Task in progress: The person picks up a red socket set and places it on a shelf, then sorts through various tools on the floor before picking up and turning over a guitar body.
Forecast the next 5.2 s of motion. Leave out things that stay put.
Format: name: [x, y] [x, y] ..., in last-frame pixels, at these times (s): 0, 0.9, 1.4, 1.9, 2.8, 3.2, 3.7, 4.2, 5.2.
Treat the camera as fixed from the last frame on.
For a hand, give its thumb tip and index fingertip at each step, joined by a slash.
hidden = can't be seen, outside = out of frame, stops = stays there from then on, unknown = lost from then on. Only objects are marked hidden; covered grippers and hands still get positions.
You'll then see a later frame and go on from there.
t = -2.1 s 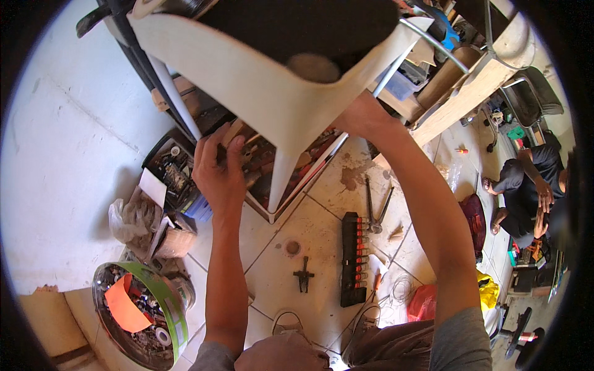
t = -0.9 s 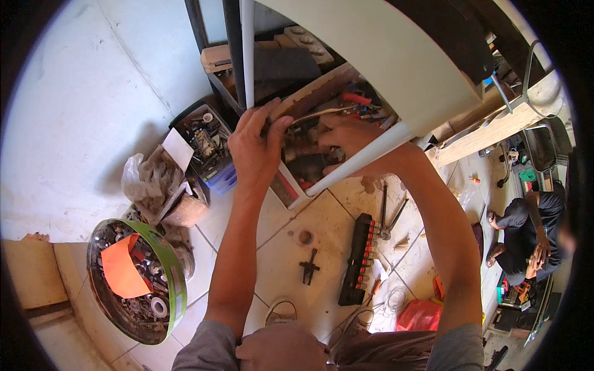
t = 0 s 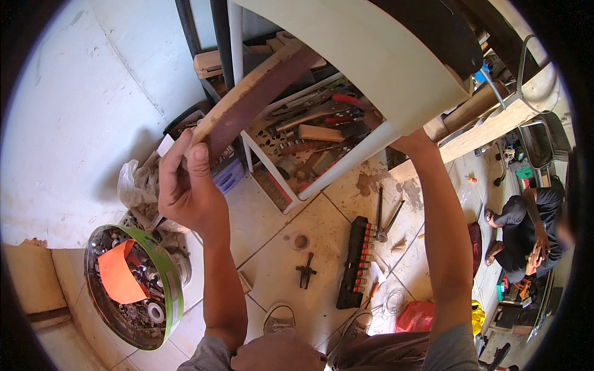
long wooden sanding block with maroon face: [252, 96] [246, 96] [242, 100] [265, 111] [344, 108] [336, 104] [322, 80] [297, 96] [297, 96]
left hand: [196, 147]/[186, 134] [191, 155]/[178, 140] [189, 156]/[178, 141] [220, 147]/[207, 133] [288, 125]/[282, 117] [330, 151]/[309, 136] [300, 110]/[288, 106] [337, 138]/[330, 113] [304, 96]/[285, 100]
right hand: [368, 115]/[367, 98] [332, 140]/[322, 123] [342, 152]/[335, 136] [337, 158]/[330, 136] [324, 155]/[324, 133] [344, 177]/[346, 157] [340, 179]/[346, 153] stops

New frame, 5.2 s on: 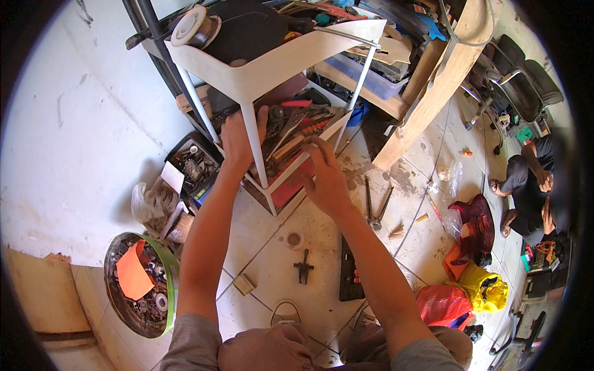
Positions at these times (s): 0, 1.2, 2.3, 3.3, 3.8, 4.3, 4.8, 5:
red and black socket set with ratchet: [350, 267] [350, 267] [350, 267] [350, 267] [352, 255] [349, 248] [344, 248] [352, 248]
left hand: [265, 109]/[254, 117] [295, 156]/[290, 138] [279, 137]/[289, 128] [262, 227]/[264, 227] [343, 274]/[337, 266] [349, 275]/[351, 267] [341, 271]/[337, 257] [342, 267]/[340, 252]
right hand: [310, 174]/[307, 148] [317, 175]/[311, 147] [319, 175]/[311, 149] [388, 238]/[389, 243] [362, 244]/[367, 253] [338, 250]/[355, 240] [334, 248]/[356, 242] [343, 241]/[353, 239]

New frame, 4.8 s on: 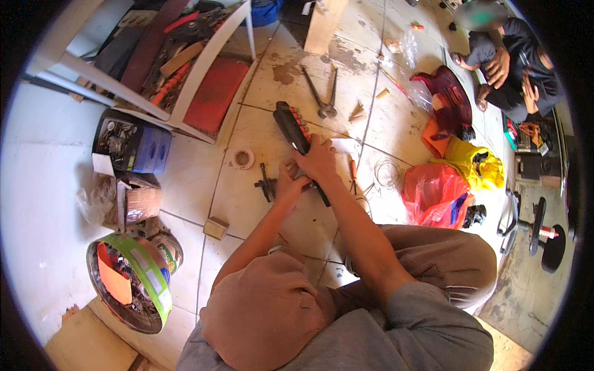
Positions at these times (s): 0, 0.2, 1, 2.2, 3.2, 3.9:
red and black socket set with ratchet: [300, 148] [307, 146] [268, 117] [204, 109] [217, 90] [217, 90]
left hand: [308, 175]/[298, 161] [306, 170]/[298, 154] [200, 168]/[201, 164] [184, 144]/[187, 142] [226, 174]/[224, 174] [248, 185]/[248, 183]
right hand: [291, 153]/[314, 138] [297, 141]/[310, 136] [280, 92]/[258, 102] [214, 75]/[196, 85] [277, 142]/[286, 138] [274, 187]/[275, 172]

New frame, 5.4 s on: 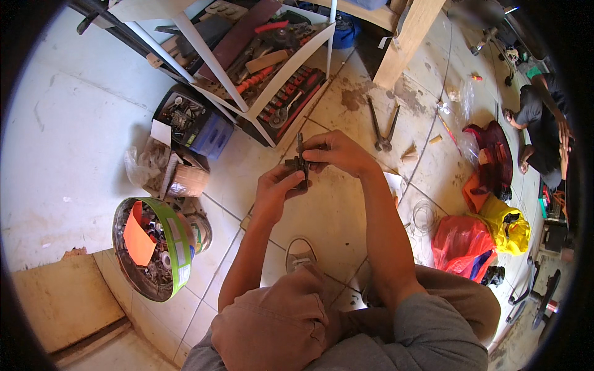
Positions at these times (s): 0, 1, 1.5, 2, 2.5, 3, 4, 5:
black cross-shaped metal tool: [299, 163] [280, 159] hidden hidden hidden hidden hidden hidden
long metal pincers: [383, 130] [383, 130] [383, 130] [383, 130] [383, 130] [383, 130] [393, 153] hidden
long thin red packet: [448, 131] [448, 131] [448, 131] [448, 131] [448, 131] [440, 138] [429, 199] [429, 199]
small yellowish stick: [435, 139] [435, 139] [435, 139] [435, 139] [435, 139] [427, 143] [405, 217] [405, 217]
left hand: [299, 171]/[302, 169] [280, 160]/[284, 160] [231, 62]/[221, 61] [226, 60]/[229, 60] [140, 161]/[144, 155] [260, 212]/[248, 216] [332, 240]/[329, 234] [316, 265]/[317, 258]
right hand: [305, 155]/[304, 157] [302, 148]/[296, 149] [324, 99]/[323, 110] [452, 146]/[457, 143] [438, 158]/[438, 155] [416, 150]/[427, 135] [387, 166]/[391, 165] [234, 52]/[247, 42]

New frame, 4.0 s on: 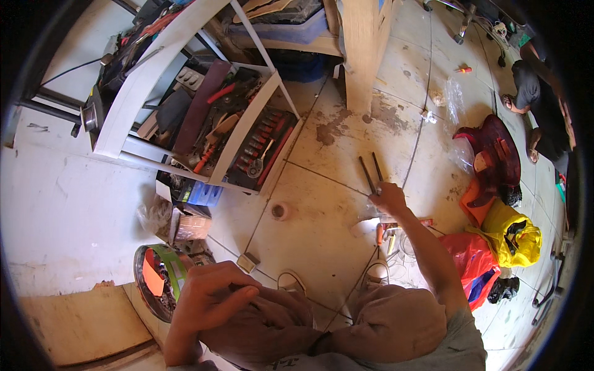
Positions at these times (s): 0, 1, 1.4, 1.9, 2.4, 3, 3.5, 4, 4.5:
red-purple guitar body: [494, 156] [494, 156] [494, 156] [503, 157] [500, 156] [485, 128] [444, 136] [387, 159] [391, 146]
left hand: [252, 290]/[252, 285] [248, 305]/[250, 300] [242, 315]/[248, 306] [270, 287]/[266, 283] [276, 282]/[274, 276] [310, 190]/[307, 194] [347, 100]/[362, 111] [315, 135]/[317, 130] [334, 160]/[322, 138]
right hand: [371, 194]/[378, 192] [195, 127]/[207, 110] [300, 156]/[299, 148] [485, 183]/[498, 193] [472, 195]/[490, 193] [462, 210]/[473, 202] [452, 244]/[469, 229] [460, 215]/[465, 194] [483, 160]/[482, 140]

